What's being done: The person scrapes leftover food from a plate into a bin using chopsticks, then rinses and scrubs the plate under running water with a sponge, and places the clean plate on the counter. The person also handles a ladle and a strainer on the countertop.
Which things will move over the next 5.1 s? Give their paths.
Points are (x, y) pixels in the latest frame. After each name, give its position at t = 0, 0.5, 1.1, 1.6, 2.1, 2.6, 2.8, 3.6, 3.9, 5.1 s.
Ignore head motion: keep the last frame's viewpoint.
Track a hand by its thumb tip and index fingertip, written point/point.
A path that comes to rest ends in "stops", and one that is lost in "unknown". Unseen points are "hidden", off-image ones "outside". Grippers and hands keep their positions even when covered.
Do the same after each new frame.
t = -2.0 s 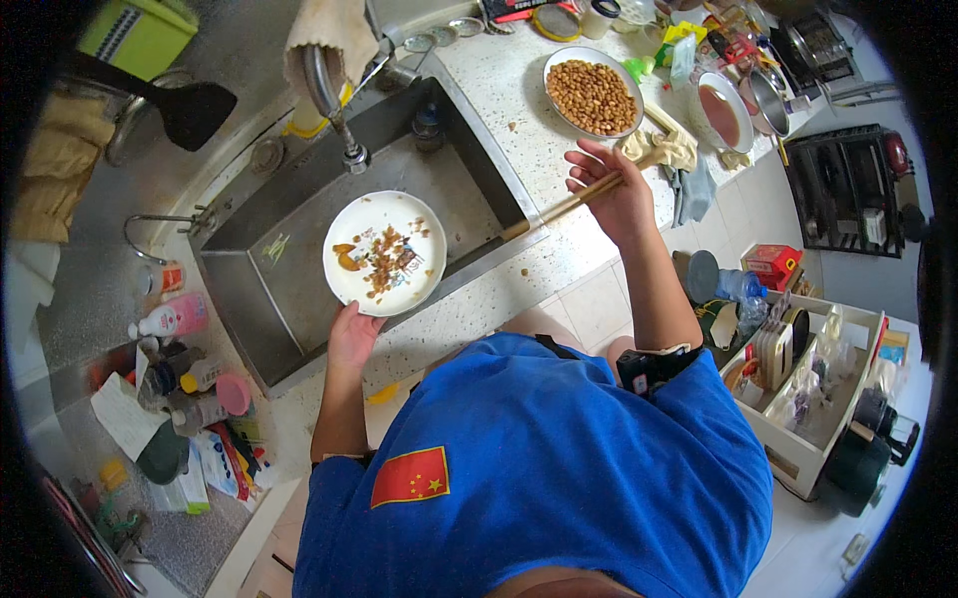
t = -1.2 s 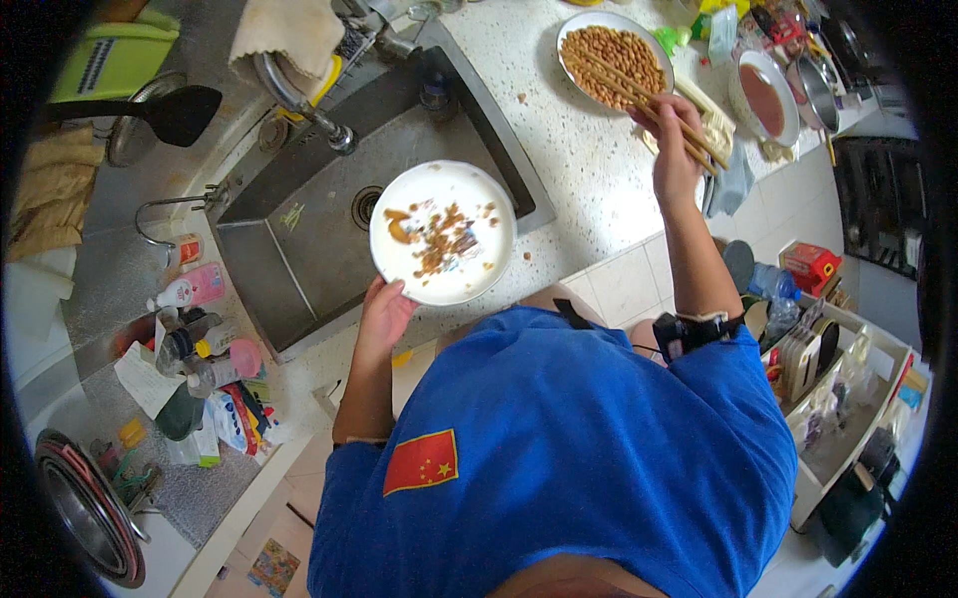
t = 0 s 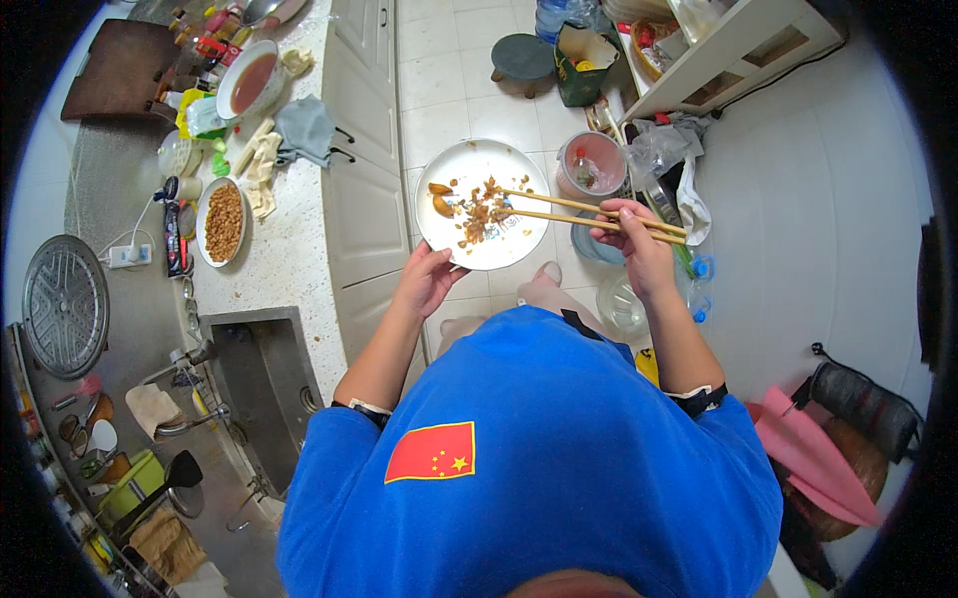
white plate with deer and flower pattern: (482, 203) (547, 129) (551, 70) (585, 92) (592, 117) (575, 133) stops
pair of wooden chopsticks: (594, 215) (600, 139) (576, 70) (619, 88) (618, 123) (610, 129) (594, 126) (587, 142) (602, 153) (603, 147)
brown ginger slice: (439, 190) (509, 107) (523, 45) (562, 66) (557, 107) (551, 121) (550, 123) (555, 117) (551, 117) (559, 122)
brown ginger slice: (443, 206) (509, 122) (521, 55) (560, 76) (558, 115) (550, 127) stops
left hand: (449, 250)/(451, 229) (509, 159)/(514, 148) (507, 82)/(516, 79) (544, 100)/(551, 99) (554, 124)/(559, 122) (544, 134)/(550, 131) stops
right hand: (623, 211)/(604, 208) (630, 137)/(613, 135) (593, 70)/(583, 70) (636, 87)/(625, 85) (632, 123)/(623, 123) (624, 132)/(616, 129) (601, 125)/(595, 123) (600, 141)/(590, 139) (618, 151)/(610, 150) (612, 147)/(608, 144)

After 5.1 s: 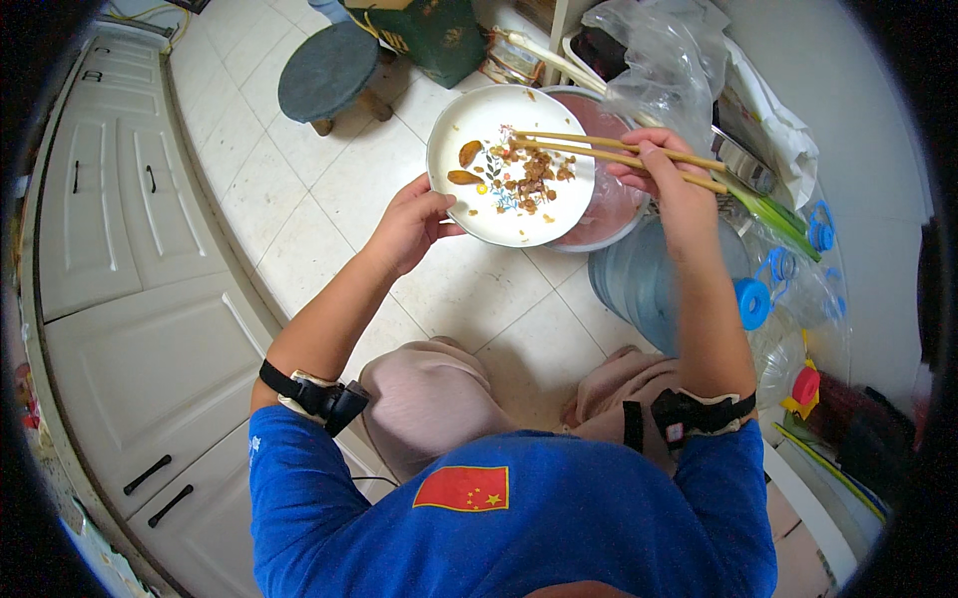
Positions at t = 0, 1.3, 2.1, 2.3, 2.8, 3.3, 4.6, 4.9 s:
pair of wooden chopsticks: (620, 154) (622, 205) (621, 227) (644, 220) (634, 233) (629, 239) (632, 193) (633, 191)
brown ginger slice: (470, 152) (479, 150) (471, 150) (470, 150) (466, 151) (465, 146) (542, 143) (537, 143)
right hand: (646, 143)/(626, 137) (656, 200)/(638, 195) (657, 220)/(639, 214) (674, 216)/(656, 212) (669, 228)/(650, 221) (664, 229)/(647, 222) (647, 192)/(633, 182) (644, 190)/(632, 183)

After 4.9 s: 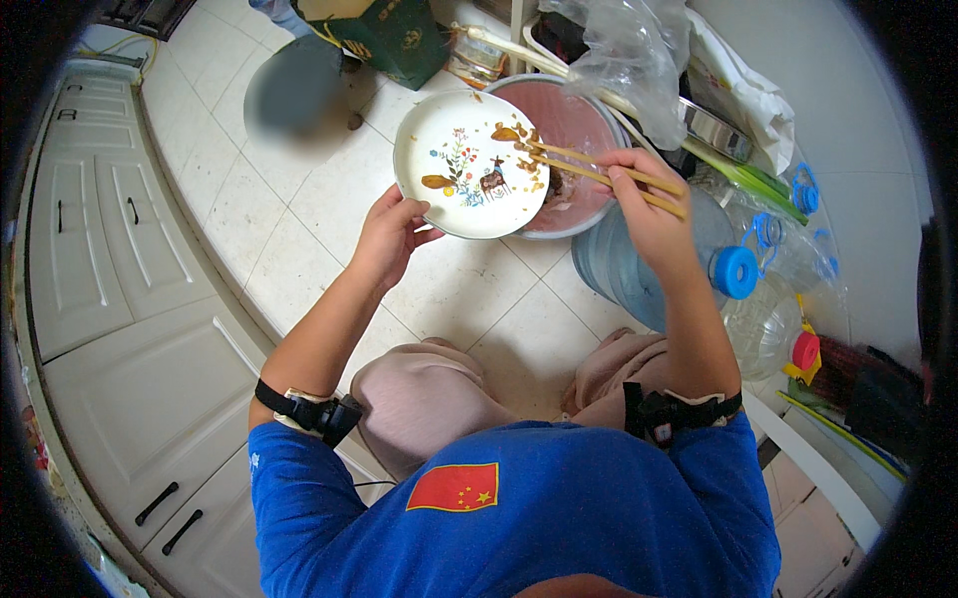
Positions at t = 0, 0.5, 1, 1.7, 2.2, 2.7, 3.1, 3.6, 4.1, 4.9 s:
pair of wooden chopsticks: (606, 172) (580, 142) (628, 167) (595, 164) (600, 172) (629, 182) (633, 182) (618, 182) (590, 179) (651, 192)
right hand: (617, 170)/(605, 164) (590, 139)/(577, 134) (634, 156)/(619, 154) (605, 156)/(592, 154) (615, 166)/(602, 163) (643, 174)/(631, 170) (654, 174)/(640, 171) (651, 174)/(636, 169) (602, 176)/(590, 176) (671, 181)/(660, 178)

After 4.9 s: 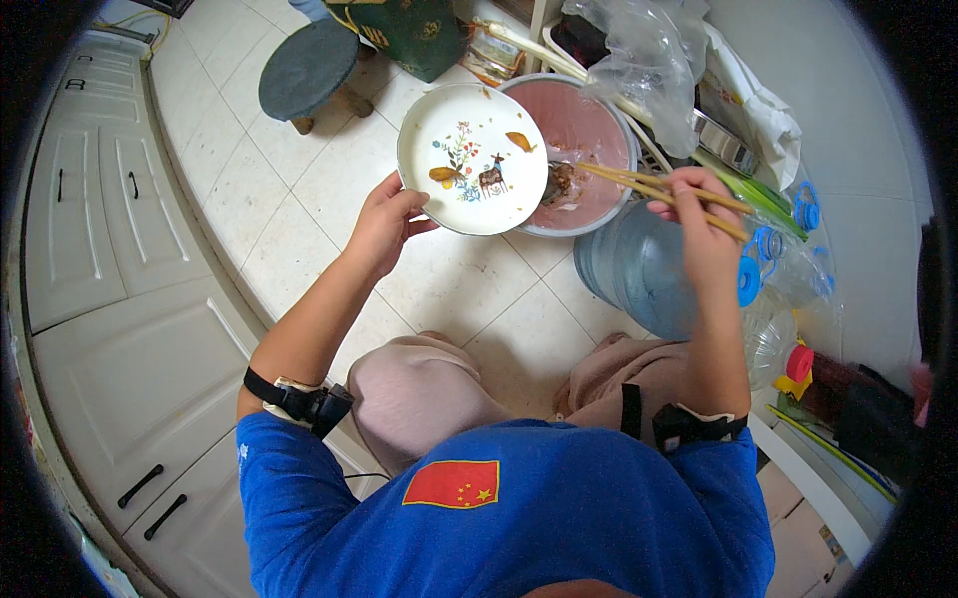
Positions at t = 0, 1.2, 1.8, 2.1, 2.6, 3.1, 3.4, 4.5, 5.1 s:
white plate with deer and flower pattern: (472, 158) (480, 172) (486, 178) (482, 181) (479, 171) (468, 152) (479, 168) hidden hidden
pair of wooden chopsticks: (659, 190) (590, 128) (592, 140) (617, 144) (637, 158) (619, 142) (683, 144) hidden hidden
brown ginger slice: (519, 141) (528, 155) (534, 165) (532, 167) (531, 154) (514, 123) (497, 116) hidden hidden
brown ginger slice: (443, 173) (449, 184) (455, 189) (451, 191) (447, 183) (437, 170) (451, 198) hidden hidden
left hand: (423, 194)/(433, 173) (427, 204)/(438, 185) (427, 205)/(441, 187) (423, 208)/(438, 189) (421, 198)/(434, 182) (410, 197)/(421, 177) (413, 243)/(424, 206) unknown
right hand: (678, 180)/(668, 177) (601, 120)/(589, 116) (599, 135)/(589, 134) (622, 139)/(616, 139) (659, 149)/(644, 147) (638, 125)/(628, 127) (738, 139)/(713, 143) unknown

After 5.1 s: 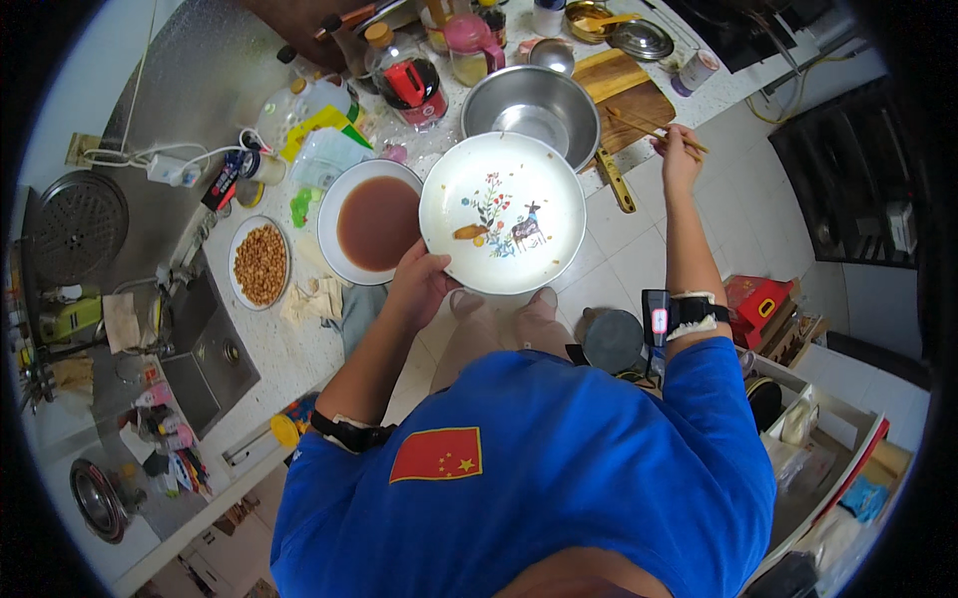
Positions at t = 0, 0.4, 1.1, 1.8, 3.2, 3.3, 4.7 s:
white plate with deer and flower pattern: (501, 212) (520, 189) (506, 175) (394, 250) (218, 364) (218, 364) (217, 349)
pair of wooden chopsticks: (659, 133) (609, 207) (692, 121) (517, 126) hidden hidden hidden
brown ginger slice: (470, 232) (486, 209) (635, 88) (626, 111) hidden hidden hidden
left hand: (446, 258)/(458, 228) (464, 230)/(476, 208) (452, 211)/(462, 191) (370, 315)/(371, 284) (225, 383)/(227, 378) (225, 382)/(227, 377) (216, 366)/(222, 360)
right hand: (675, 126)/(669, 125) (642, 198)/(629, 203) (716, 121)/(706, 121) (517, 148)/(516, 141) (207, 311)/(191, 290) (200, 297)/(187, 276) (224, 349)/(234, 339)

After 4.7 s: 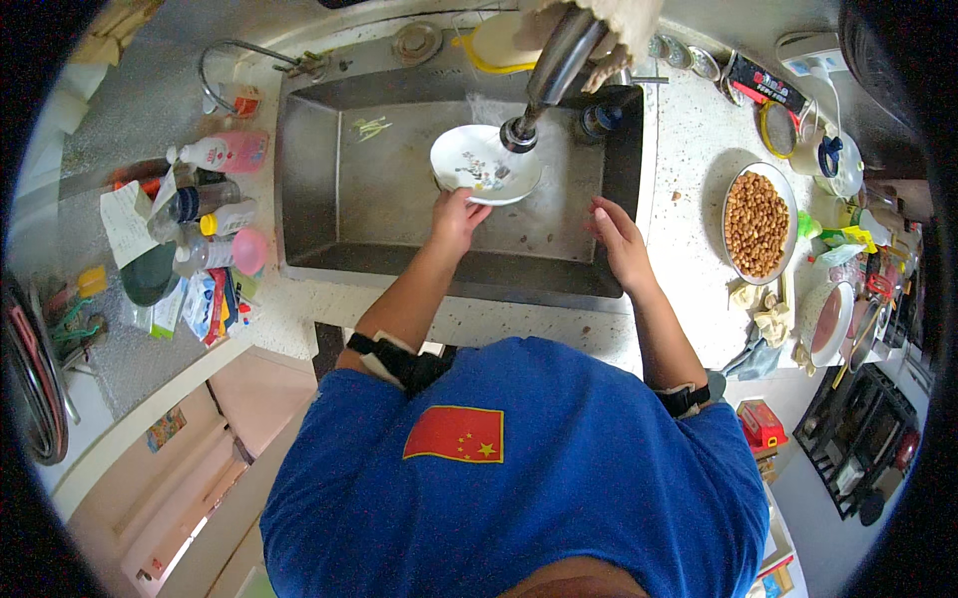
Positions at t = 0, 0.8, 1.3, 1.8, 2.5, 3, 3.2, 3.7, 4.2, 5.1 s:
white plate with deer and flower pattern: (486, 164) (532, 172) (521, 148) (532, 148) (471, 174) (517, 148) (471, 151) (530, 176) (471, 167) (524, 183)
left hand: (469, 188)/(471, 182) (463, 158)/(488, 171) (430, 226)/(462, 228) (475, 185)/(495, 183) (470, 204)/(442, 186) (500, 169)/(495, 161) (466, 180)/(442, 166) (515, 196)/(508, 184) (472, 200)/(442, 182) (491, 203)/(495, 196)
right hand: (599, 215)/(594, 204) (576, 179)/(561, 182) (512, 176)/(521, 164) (511, 186)/(526, 170) (566, 203)/(560, 206) (592, 215)/(579, 216) (597, 216)/(582, 215) (607, 216)/(595, 215) (609, 216)/(597, 212) (590, 199)/(575, 203)

